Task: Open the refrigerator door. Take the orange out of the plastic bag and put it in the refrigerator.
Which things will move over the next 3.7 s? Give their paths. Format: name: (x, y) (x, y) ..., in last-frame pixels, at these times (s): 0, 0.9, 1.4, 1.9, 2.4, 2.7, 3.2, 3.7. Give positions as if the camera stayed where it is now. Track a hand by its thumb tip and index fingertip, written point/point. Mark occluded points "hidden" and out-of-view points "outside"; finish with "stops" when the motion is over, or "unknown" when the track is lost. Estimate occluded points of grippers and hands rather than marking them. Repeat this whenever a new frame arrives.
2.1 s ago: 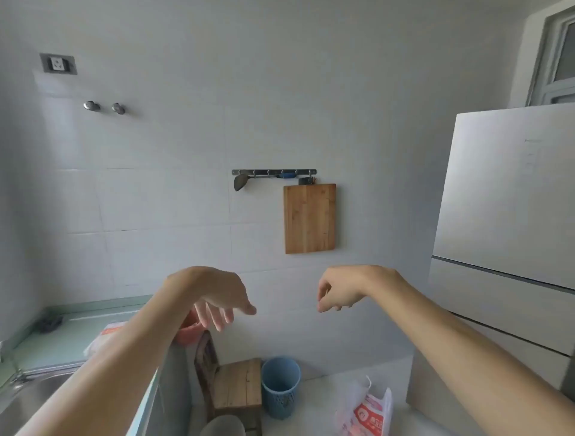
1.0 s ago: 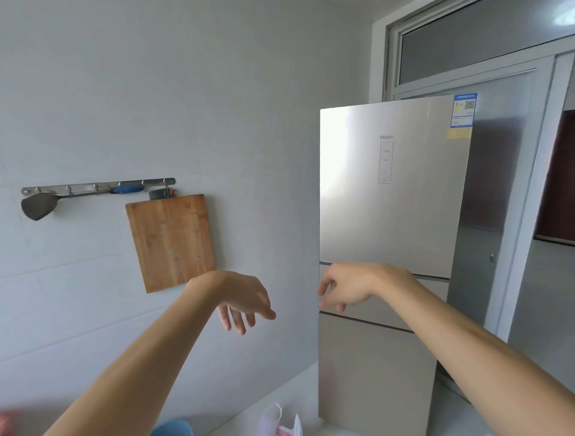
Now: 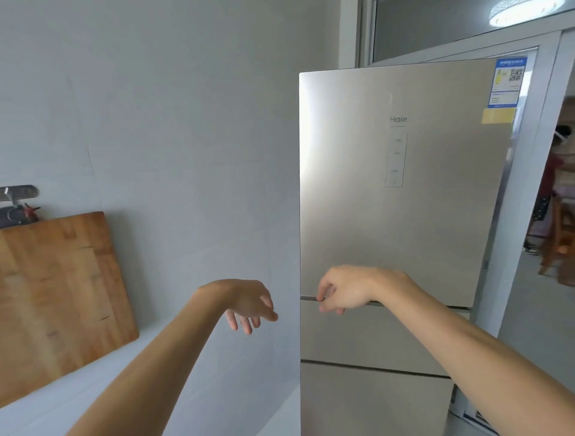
upper refrigerator door: (400, 184) (384, 181) (382, 194) (388, 197) (496, 225) (553, 234) (522, 283) (522, 283)
left hand: (278, 316)/(272, 314) (268, 263)/(267, 260) (262, 269)/(260, 261) (329, 294)/(325, 289) (443, 390)/(449, 379) (417, 373)/(422, 374) (318, 374)/(323, 375) (281, 432)/(282, 431)
right hand: (321, 308)/(320, 305) (298, 226)/(300, 225) (298, 235)/(297, 232) (335, 289)/(334, 281) (471, 284)/(519, 252) outside (477, 383)/(509, 372) outside/(353, 435)

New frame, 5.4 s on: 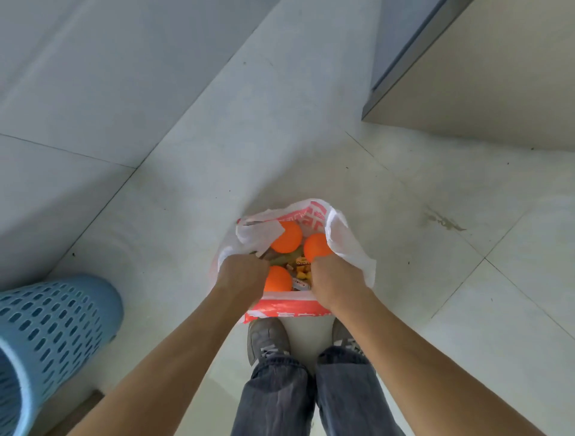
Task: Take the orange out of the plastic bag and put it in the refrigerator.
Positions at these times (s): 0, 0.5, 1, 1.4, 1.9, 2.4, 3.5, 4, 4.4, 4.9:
white and red plastic bag: (295, 259) (293, 264) (292, 285) (292, 285) (292, 285) hidden hidden hidden hidden hidden
large orange: (279, 280) (279, 280) (289, 285) (255, 342) hidden hidden hidden hidden hidden hidden
small orange: (317, 247) (317, 247) (310, 251) (341, 307) hidden hidden hidden hidden hidden hidden
left hand: (254, 268)/(258, 268) (267, 268)/(269, 257) (307, 297)/(288, 262) (303, 330)/(256, 275) unknown
right hand: (316, 275)/(317, 274) (309, 271)/(314, 253) (315, 257)/(317, 230) (306, 345)/(353, 275) unknown

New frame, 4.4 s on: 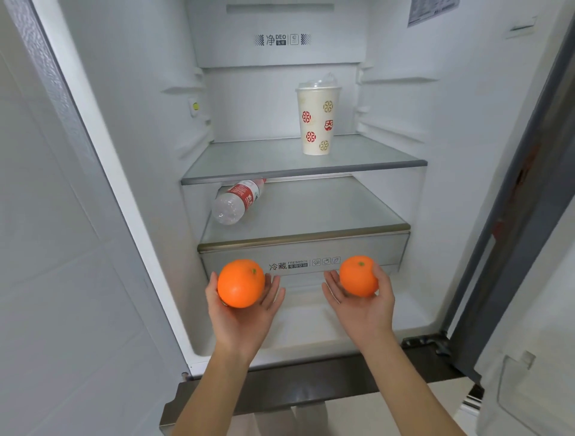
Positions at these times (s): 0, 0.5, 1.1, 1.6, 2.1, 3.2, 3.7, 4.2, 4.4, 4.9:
clear crisper drawer: (304, 263) (304, 262) (318, 306) (334, 351) (322, 347) stops
large orange: (241, 283) (245, 287) (244, 352) (245, 416) (205, 364) (248, 281) (248, 271) (239, 274) stops
small orange: (358, 276) (350, 277) (379, 332) (409, 395) (343, 305) (266, 267) (269, 269) (274, 274) stops
left hand: (223, 270)/(263, 271) (227, 272)/(257, 274) (223, 335)/(253, 325) (223, 395)/(254, 375) (208, 321)/(207, 336) (236, 284)/(243, 270) (232, 267)/(242, 246) (241, 285)/(242, 274) (227, 306)/(225, 300) outside
right hand: (367, 264)/(347, 265) (359, 265)/(346, 266) (393, 320)/(369, 313) (416, 372)/(395, 368) (336, 279)/(325, 292) (277, 279)/(269, 260) (285, 281)/(272, 253) (291, 280)/(299, 265) (307, 285)/(305, 269) outside

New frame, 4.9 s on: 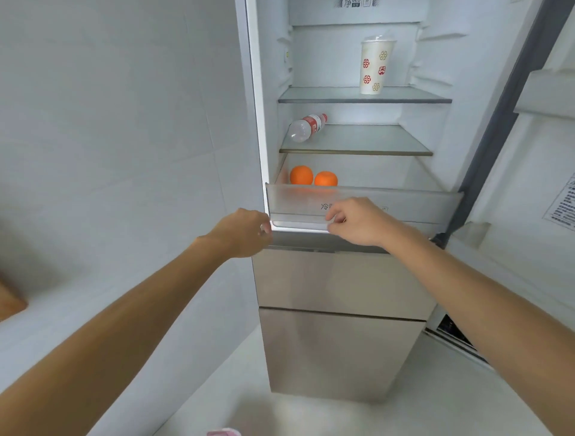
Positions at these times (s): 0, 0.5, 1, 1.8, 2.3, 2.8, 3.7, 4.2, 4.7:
white and red plastic bag: (225, 432) (225, 432) (225, 432) outside outside outside stops
orange: hidden hidden hidden hidden hidden outside outside (182, 338) (270, 227)
orange: hidden outside outside outside outside outside (207, 427) (231, 332) (328, 234)
left hand: (269, 233)/(270, 233) (201, 345)/(203, 344) (151, 424)/(156, 425) outside outside outside outside (184, 337)/(175, 325) (272, 226)/(264, 207)
right hand: (332, 225)/(326, 220) (261, 330)/(260, 327) (202, 425)/(205, 420) outside outside outside outside/(217, 412) (209, 351)/(238, 320) (310, 245)/(336, 212)

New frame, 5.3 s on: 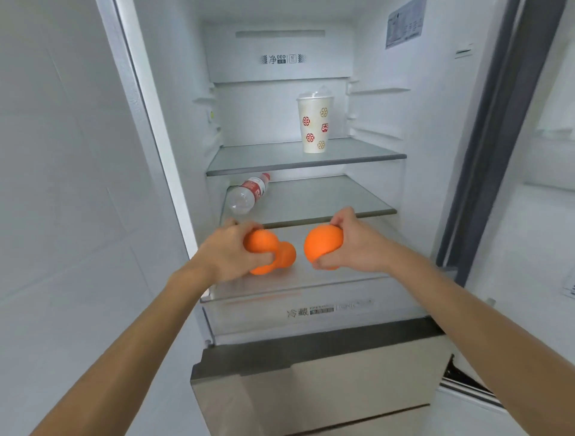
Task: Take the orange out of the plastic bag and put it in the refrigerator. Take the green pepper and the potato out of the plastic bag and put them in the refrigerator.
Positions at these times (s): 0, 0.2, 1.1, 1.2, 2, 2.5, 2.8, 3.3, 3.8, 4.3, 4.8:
orange: (261, 251) (256, 277) (256, 278) (256, 278) (256, 267) stops
orange: (323, 245) (304, 254) (286, 270) stops
left hand: (273, 259)/(264, 229) (265, 278)/(264, 256) (263, 281)/(260, 257) (263, 280)/(260, 254) (230, 297)/(233, 291) outside outside outside outside outside outside
right hand: (314, 265)/(331, 226) (291, 267)/(296, 238) (287, 287)/(274, 254) (285, 285)/(276, 254) (304, 280)/(299, 265) outside outside outside outside outside outside

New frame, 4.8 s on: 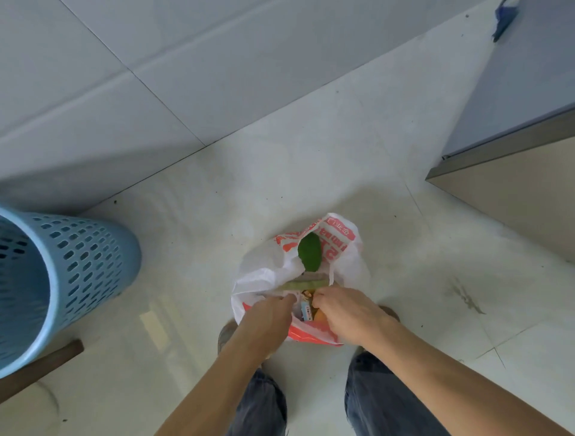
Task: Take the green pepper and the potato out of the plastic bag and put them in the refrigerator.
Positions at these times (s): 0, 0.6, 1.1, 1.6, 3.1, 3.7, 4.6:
green bell pepper: (310, 251) (319, 236) (327, 254) hidden hidden hidden hidden
yellow potato: (320, 317) (318, 317) (355, 300) hidden hidden hidden hidden
left hand: (287, 315)/(294, 298) (313, 272)/(318, 248) (349, 274)/(320, 230) unknown
right hand: (327, 317)/(318, 305) (322, 311)/(327, 322) (336, 316)/(360, 293) unknown

